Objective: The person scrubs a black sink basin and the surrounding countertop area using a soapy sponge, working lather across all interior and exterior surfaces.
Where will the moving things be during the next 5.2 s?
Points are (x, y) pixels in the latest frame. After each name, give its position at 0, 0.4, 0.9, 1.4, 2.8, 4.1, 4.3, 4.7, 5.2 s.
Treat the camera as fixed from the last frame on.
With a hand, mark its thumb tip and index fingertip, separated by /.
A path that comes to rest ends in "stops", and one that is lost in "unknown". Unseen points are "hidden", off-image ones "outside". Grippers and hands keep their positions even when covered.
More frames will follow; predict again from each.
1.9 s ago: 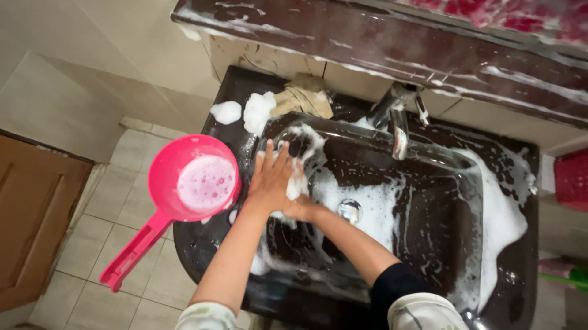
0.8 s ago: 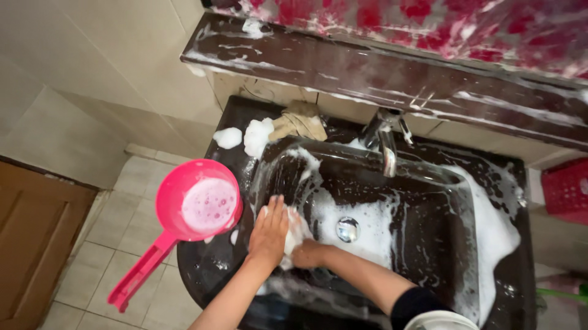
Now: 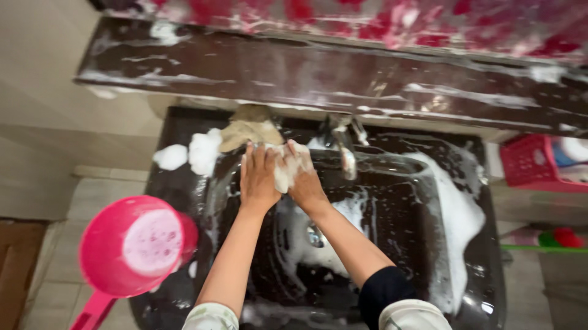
soapy white sponge: (286, 169) (365, 174) (391, 182) (313, 181) (390, 175) (275, 170) (267, 171) (274, 169) (330, 173)
left hand: (276, 181)/(275, 149) (353, 180)/(354, 152) (369, 186)/(382, 165) (292, 187)/(302, 165) (371, 180)/(375, 161) (258, 181)/(257, 157) (252, 185)/(244, 162) (261, 182)/(250, 160) (304, 184)/(317, 155)
right hand: (285, 174)/(278, 152) (360, 182)/(360, 156) (375, 189)/(384, 163) (314, 186)/(306, 167) (386, 194)/(382, 163) (279, 177)/(264, 160) (275, 176)/(250, 160) (283, 179)/(257, 159) (338, 181)/(325, 162)

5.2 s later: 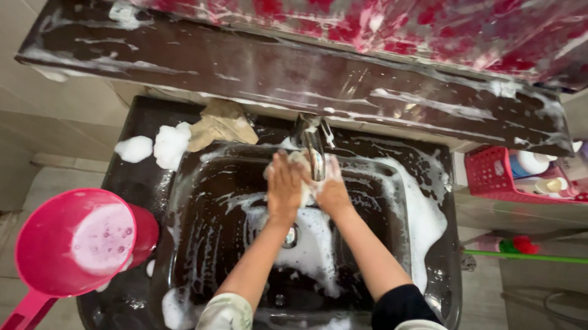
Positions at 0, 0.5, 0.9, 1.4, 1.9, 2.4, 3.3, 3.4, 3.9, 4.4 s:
soapy white sponge: (304, 176) (361, 181) (348, 183) (277, 175) (225, 170) (253, 173) (359, 181) (355, 183) (310, 182) (249, 177)
left hand: (277, 186)/(291, 158) (348, 183)/(354, 162) (330, 188)/(339, 169) (264, 179)/(265, 157) (214, 179)/(204, 159) (263, 196)/(232, 159) (348, 186)/(351, 162) (345, 185)/(351, 163) (294, 182)/(302, 160) (234, 179)/(229, 155)
right hand: (312, 184)/(299, 164) (363, 199)/(361, 166) (345, 197)/(345, 168) (282, 186)/(273, 161) (229, 184)/(209, 159) (263, 179)/(241, 160) (352, 196)/(356, 166) (348, 197)/(353, 166) (308, 188)/(307, 163) (254, 182)/(242, 161)

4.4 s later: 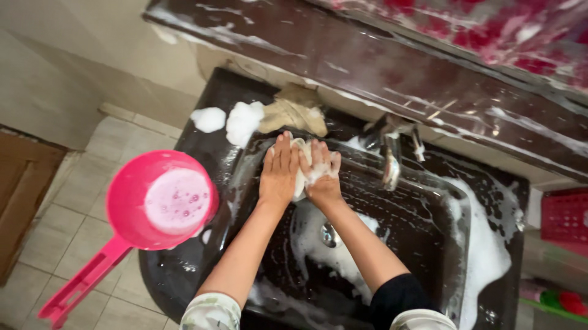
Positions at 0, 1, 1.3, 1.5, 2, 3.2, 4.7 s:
soapy white sponge: (305, 169) (271, 266) (252, 272) (243, 244) (253, 183) (255, 228) (254, 259)
left hand: (291, 168)/(292, 143) (266, 281)/(256, 236) (248, 293)/(235, 249) (238, 294)/(220, 260) (235, 280)/(221, 256) (231, 276)/(219, 264) (233, 278)/(222, 259)
right hand: (307, 174)/(301, 151) (271, 293)/(269, 240) (249, 288)/(243, 255) (238, 252)/(237, 233) (241, 189)/(243, 169) (239, 243)/(254, 206) (250, 271)/(245, 248)

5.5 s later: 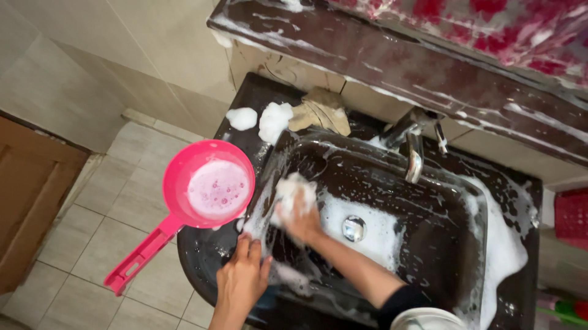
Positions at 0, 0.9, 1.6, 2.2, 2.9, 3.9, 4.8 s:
soapy white sponge: (294, 197) (298, 188) (286, 235) (291, 206) (289, 223) (317, 266) (320, 275)
left hand: (269, 258)/(258, 241) (270, 254)/(258, 240) (271, 255)/(258, 243) (270, 254)/(260, 240) (273, 253)/(260, 239) (288, 267)/(274, 247) (285, 283)/(281, 262)
right hand: (278, 209)/(300, 186) (292, 197)/(296, 183) (276, 257)/(286, 221) (286, 217)/(288, 196) (279, 227)/(293, 204) (304, 288)/(309, 258) (307, 298)/(311, 261)

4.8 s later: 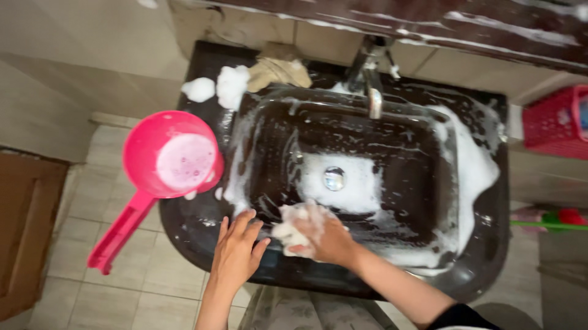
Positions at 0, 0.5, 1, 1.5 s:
soapy white sponge: (301, 227) (272, 220) (402, 229) (418, 159)
left hand: (267, 240)/(260, 222) (265, 235)/(258, 216) (354, 254)/(356, 235) (367, 252)/(366, 232)
right hand: (292, 250)/(290, 216) (266, 240)/(263, 212) (385, 244)/(383, 228) (410, 178)/(404, 156)

